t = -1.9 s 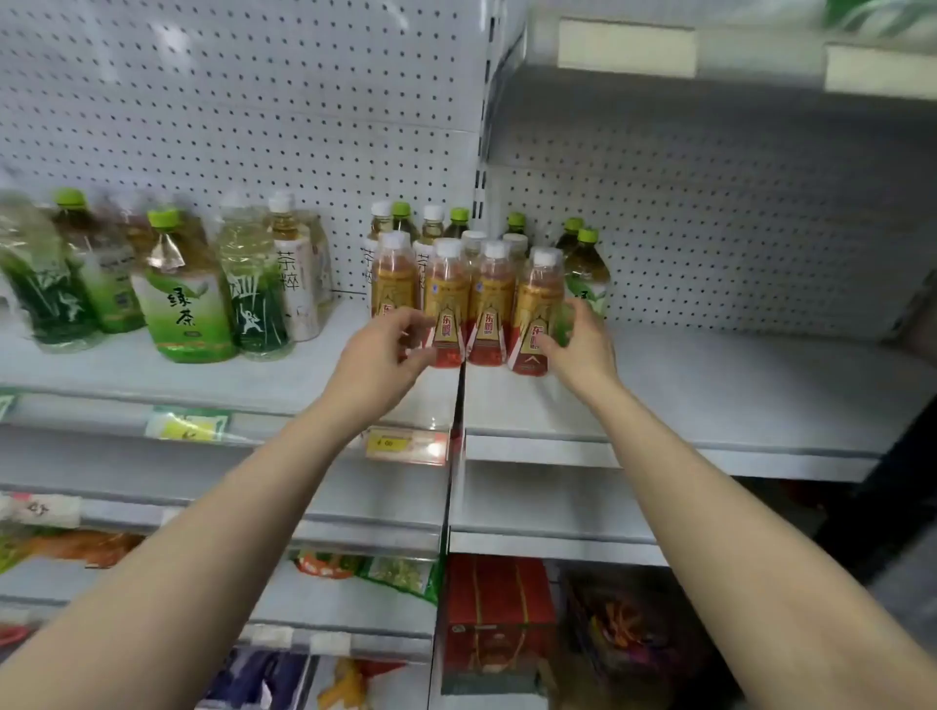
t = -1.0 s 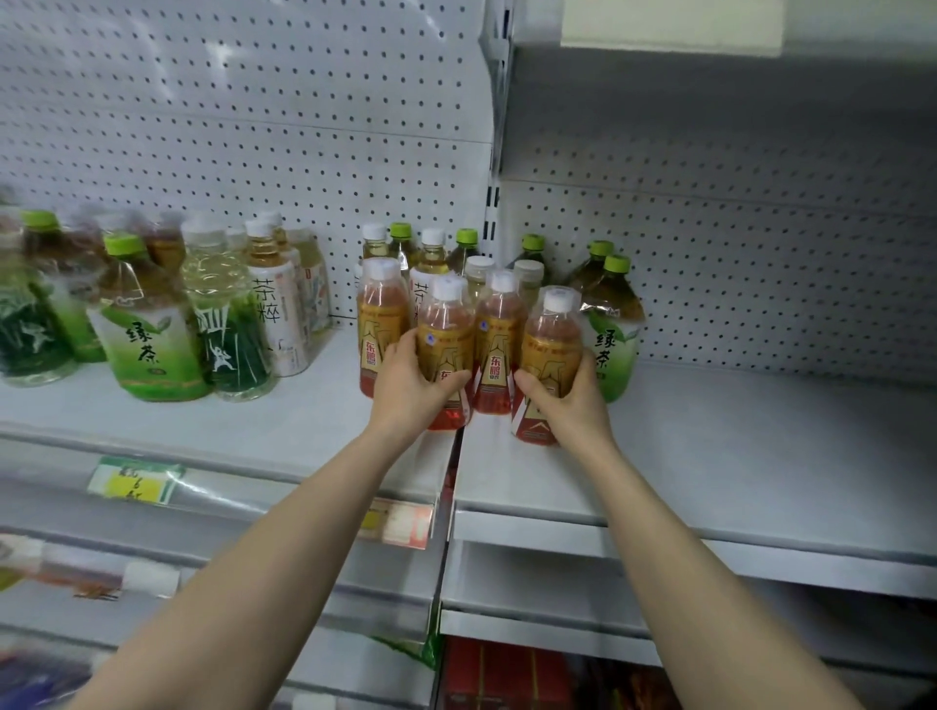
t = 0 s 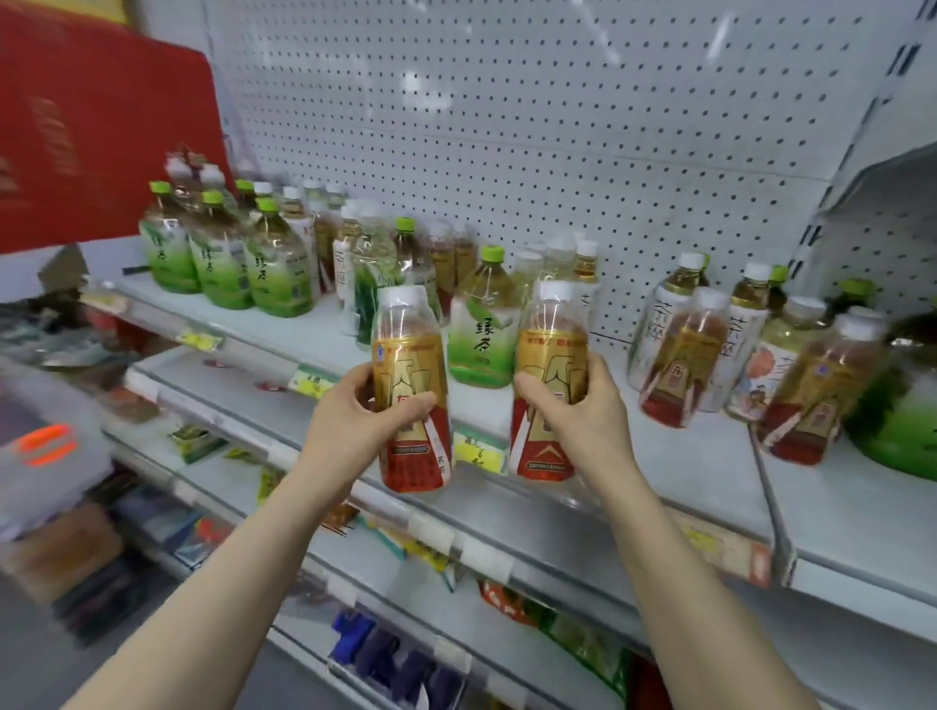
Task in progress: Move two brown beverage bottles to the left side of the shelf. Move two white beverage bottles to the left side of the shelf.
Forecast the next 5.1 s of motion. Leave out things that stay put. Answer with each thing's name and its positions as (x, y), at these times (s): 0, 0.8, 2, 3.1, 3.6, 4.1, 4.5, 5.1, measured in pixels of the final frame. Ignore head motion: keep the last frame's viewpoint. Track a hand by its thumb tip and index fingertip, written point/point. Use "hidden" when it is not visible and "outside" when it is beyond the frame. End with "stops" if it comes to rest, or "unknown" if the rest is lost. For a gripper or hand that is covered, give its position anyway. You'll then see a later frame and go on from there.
brown drink bottle with gold and red label: (410, 391) (221, 284) (203, 250) (192, 244) (280, 254) (168, 209) stops
brown drink bottle with gold and red label: (549, 382) (314, 287) (248, 252) stops
white-label tea bottle with leaf print: hidden (331, 263) (331, 263) (321, 285) (356, 290) (301, 268) (262, 261) (260, 272)
white-label tea bottle: hidden hidden (282, 218) (282, 218) (282, 218) (282, 218) (282, 218) (306, 239)
left hand: (433, 402)/(409, 371) (242, 296)/(247, 282) (253, 283)/(258, 258) (262, 293)/(259, 255) (344, 301)/(347, 270) (272, 282)/(291, 256) (250, 271)/(252, 249) (239, 277)/(253, 258)
right hand: (520, 376)/(552, 353) (294, 288)/(330, 270) (334, 214)/(369, 195) (299, 226)/(319, 231) (334, 211)/(357, 222) (292, 184)/(301, 203) (345, 280)/(354, 237) (342, 211)/(362, 205)

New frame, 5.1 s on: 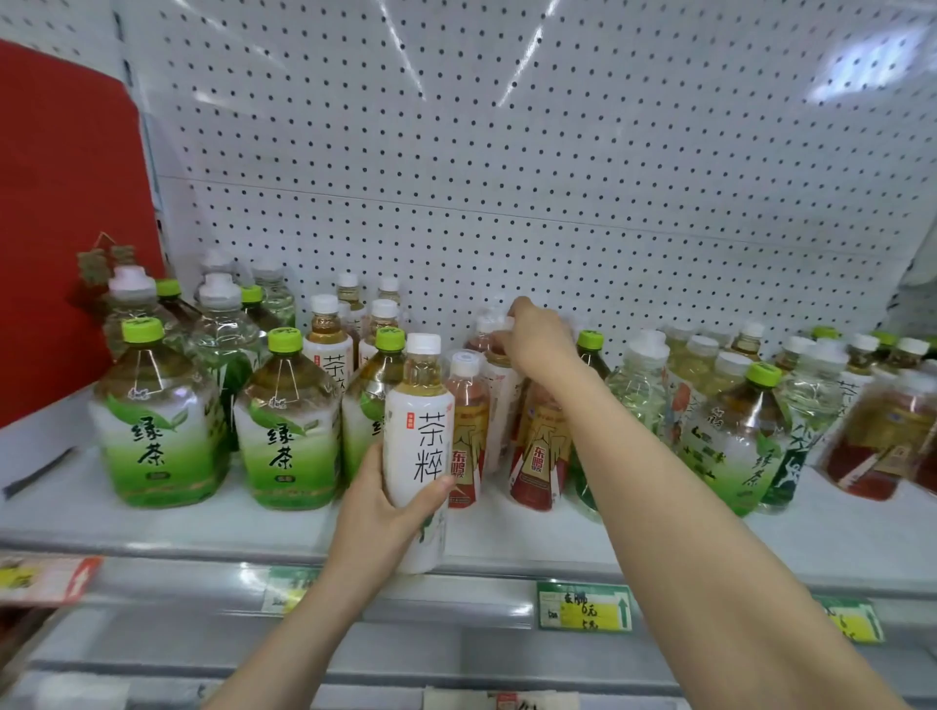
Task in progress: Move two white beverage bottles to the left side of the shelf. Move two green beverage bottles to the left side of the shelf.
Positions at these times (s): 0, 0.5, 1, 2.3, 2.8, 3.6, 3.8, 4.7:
white-label tea bottle with leaf print: (419, 451) (391, 457) (415, 469) (244, 440) (135, 433) (282, 430) (309, 428) (243, 454)
white-label tea bottle: (496, 388) (508, 452) (552, 469) (426, 440) (438, 439) stops
large green tea bottle: (372, 403) (372, 403) (372, 403) (372, 403) (376, 412) (499, 293) (528, 399) (504, 471)
left hand: (458, 485)/(420, 436) (440, 485)/(400, 443) (461, 498)/(427, 445) (319, 471)/(273, 423) (275, 482)/(231, 427) (395, 482)/(361, 423) (407, 473)/(368, 413) (302, 443)/(254, 384)
right hand: (501, 332)/(515, 319) (518, 376)/(516, 340) (565, 402)/(574, 387) (414, 357)/(446, 316) (365, 357)/(394, 339) (583, 132)/(574, 117) (592, 264)/(581, 247) (514, 378)/(531, 357)

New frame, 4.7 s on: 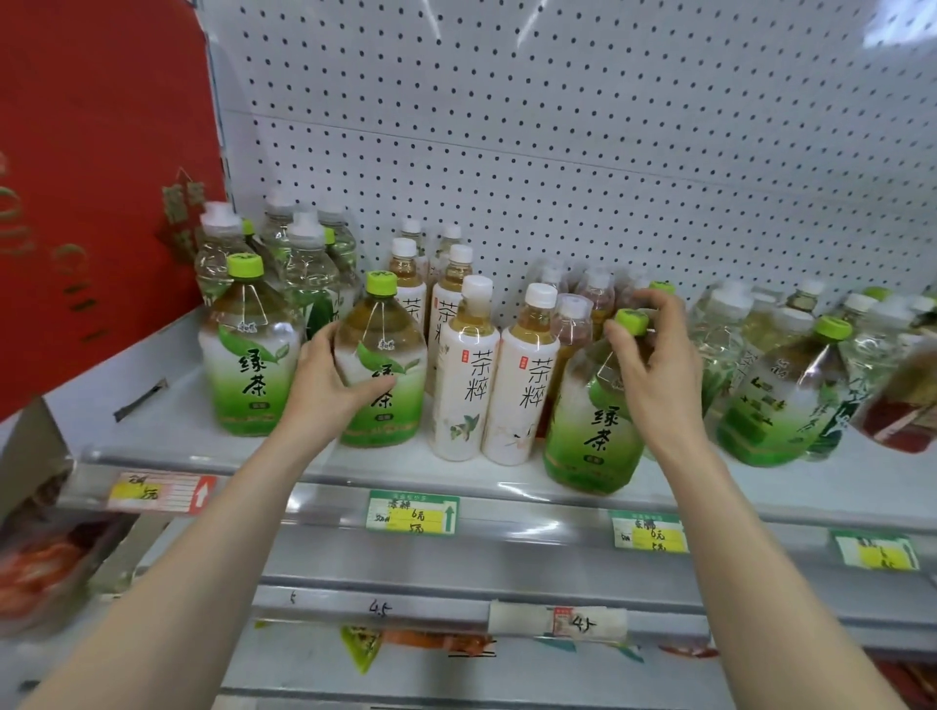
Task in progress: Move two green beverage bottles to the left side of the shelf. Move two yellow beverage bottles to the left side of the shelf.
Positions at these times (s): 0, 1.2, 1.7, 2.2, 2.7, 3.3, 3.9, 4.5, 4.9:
large green tea bottle: (602, 405) (704, 411) outside outside outside outside outside stops
large green tea bottle: (379, 362) (511, 409) (926, 539) outside outside outside outside outside outside
left hand: (396, 379)/(343, 323) (520, 428)/(484, 366) (901, 550)/(835, 478) outside outside outside outside outside outside
right hand: (612, 321)/(627, 301) (694, 407)/(757, 388) outside outside outside outside outside outside outside

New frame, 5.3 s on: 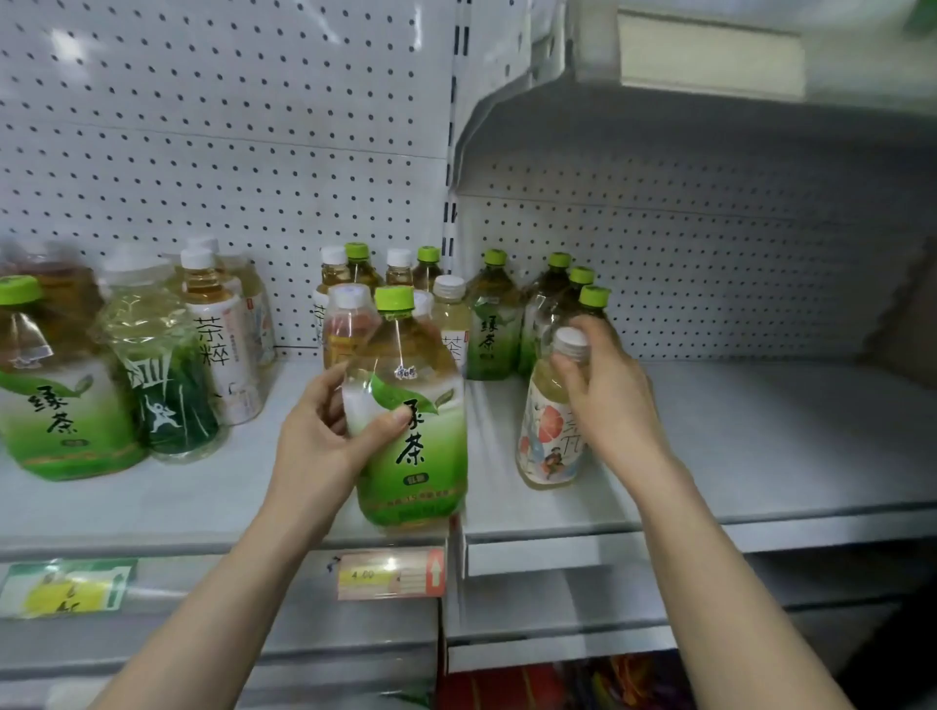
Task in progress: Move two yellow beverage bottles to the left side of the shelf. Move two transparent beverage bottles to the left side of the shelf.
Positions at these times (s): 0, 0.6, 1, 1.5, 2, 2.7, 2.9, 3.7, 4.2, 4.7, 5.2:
large green tea bottle: (404, 408) (508, 373) (494, 346) (494, 346) (467, 364) (486, 381) (486, 381) (479, 334) (492, 329) stops
yellow tea bottle with grapefruit label: (553, 410) (603, 406) (525, 399) (384, 420) (344, 409) (318, 413) (304, 416) (299, 416) (299, 416) (234, 428) outside
yellow tea bottle with grapefruit label: (451, 322) (451, 322) (451, 322) (451, 322) (451, 322) (439, 372) (432, 386) (434, 383) (435, 377) (451, 388) (220, 464)
left hand: (405, 422)/(370, 369) (513, 392)/(459, 335) (551, 452)/(517, 385) (416, 454)/(377, 404) (377, 448)/(333, 392) (354, 451)/(314, 394) (342, 455)/(299, 400) (337, 455)/(295, 402) (337, 453)/(297, 408) (264, 435)/(255, 416) outside
right hand: (560, 351)/(566, 325) (602, 355)/(614, 327) (531, 343)/(535, 320) (464, 379)/(524, 301) (464, 296)/(485, 248) (414, 304)/(437, 313) (403, 316)/(420, 313) (479, 356)/(516, 308) (412, 370)/(431, 355) (451, 347)/(440, 365) (112, 438)/(164, 437)

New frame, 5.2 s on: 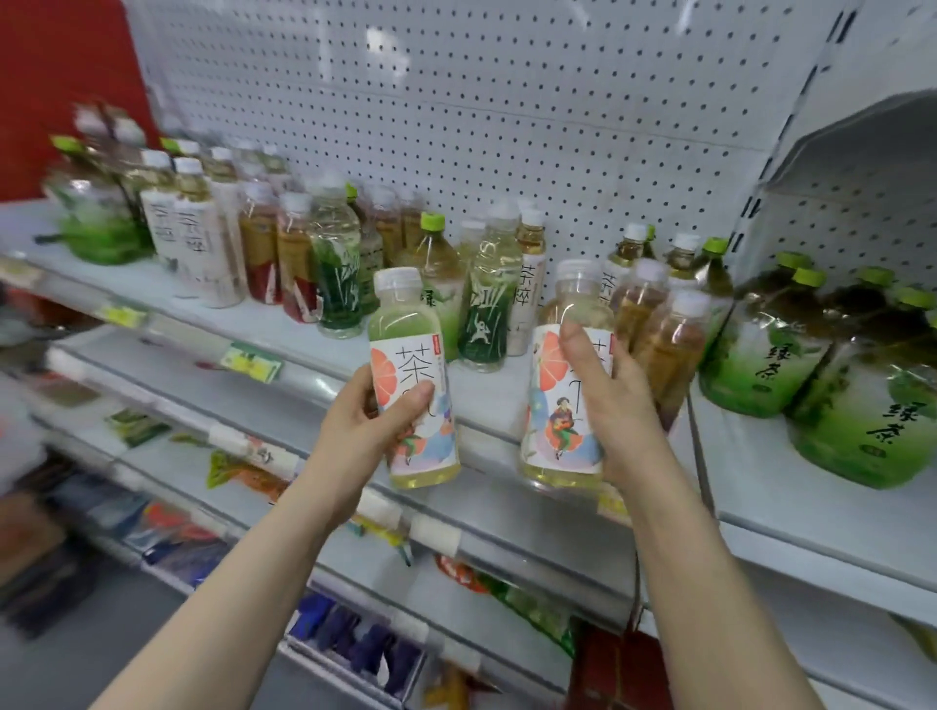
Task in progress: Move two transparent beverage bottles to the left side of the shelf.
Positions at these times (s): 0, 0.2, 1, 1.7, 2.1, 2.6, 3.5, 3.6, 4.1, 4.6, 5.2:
yellow tea bottle with grapefruit label: (411, 379) (321, 377) (292, 290) (297, 296) (364, 295) (375, 302) (446, 333) (483, 333) (475, 301) stops
yellow tea bottle with grapefruit label: (568, 375) (458, 370) (326, 275) (320, 283) (469, 297) (512, 281) (439, 226) stops
transparent sports drink bottle with green label: (490, 290) (490, 290) (490, 290) (490, 290) (490, 290) (490, 290) (581, 334) (584, 334) (574, 334) (545, 321) (494, 304)
left hand: (426, 393)/(419, 373) (317, 385)/(323, 365) (282, 292)/(288, 273) (259, 300)/(296, 283) (338, 305)/(364, 283) (366, 311)/(375, 289) (445, 351)/(441, 313) (482, 354)/(475, 309) (470, 321)/(456, 266) (427, 304)/(412, 258) (422, 298)/(413, 248)
right hand: (568, 329)/(558, 342) (451, 319)/(455, 339) (335, 249)/(360, 266) (390, 279)/(415, 280) (515, 307)/(561, 298) (539, 287)/(576, 276) (553, 290)/(629, 271) (555, 292)/(630, 272) (542, 295)/(621, 268) (506, 293)/(580, 255) (455, 266)/(520, 223)

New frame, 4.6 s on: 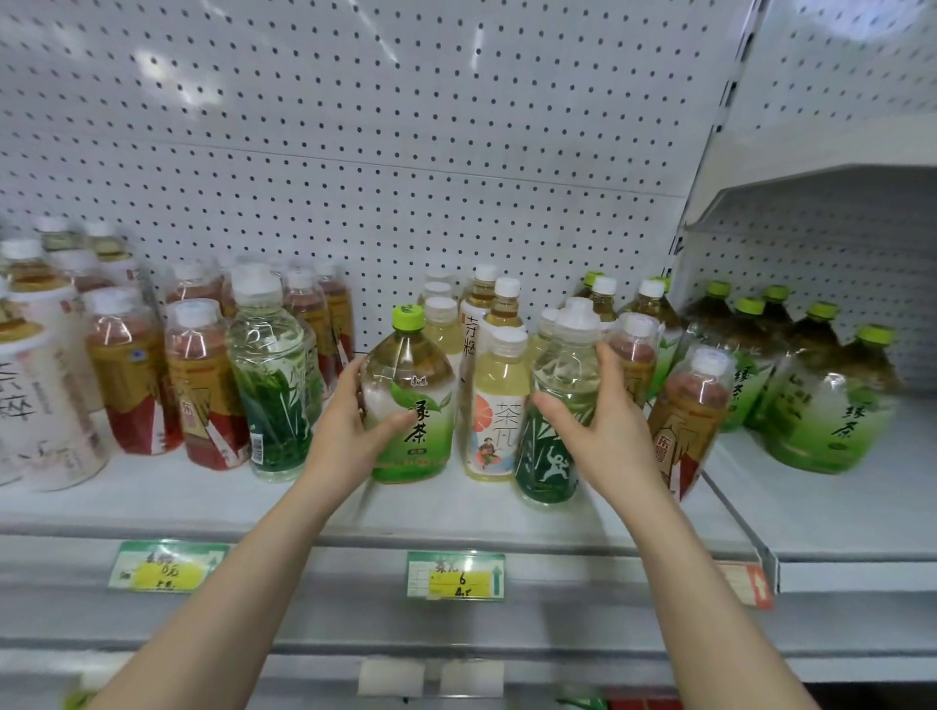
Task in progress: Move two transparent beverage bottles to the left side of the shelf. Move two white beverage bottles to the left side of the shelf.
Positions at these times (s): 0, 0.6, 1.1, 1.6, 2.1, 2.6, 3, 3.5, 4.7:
transparent sports drink bottle with green label: (561, 404) (508, 402) (416, 410) (399, 417) (331, 438) outside outside outside outside
white-label tea bottle: (501, 312) (499, 345) (499, 358) (517, 397) (497, 425) (24, 466) outside outside outside
left hand: (418, 416)/(374, 358) (446, 427)/(410, 361) (452, 453)/(416, 410) (433, 466)/(387, 409) (374, 467)/(343, 428) outside outside outside outside
right hand: (533, 392)/(594, 331) (486, 381)/(535, 310) (500, 291)/(524, 286) (518, 317)/(538, 332) (483, 400)/(521, 346) (53, 416)/(131, 349) outside outside outside

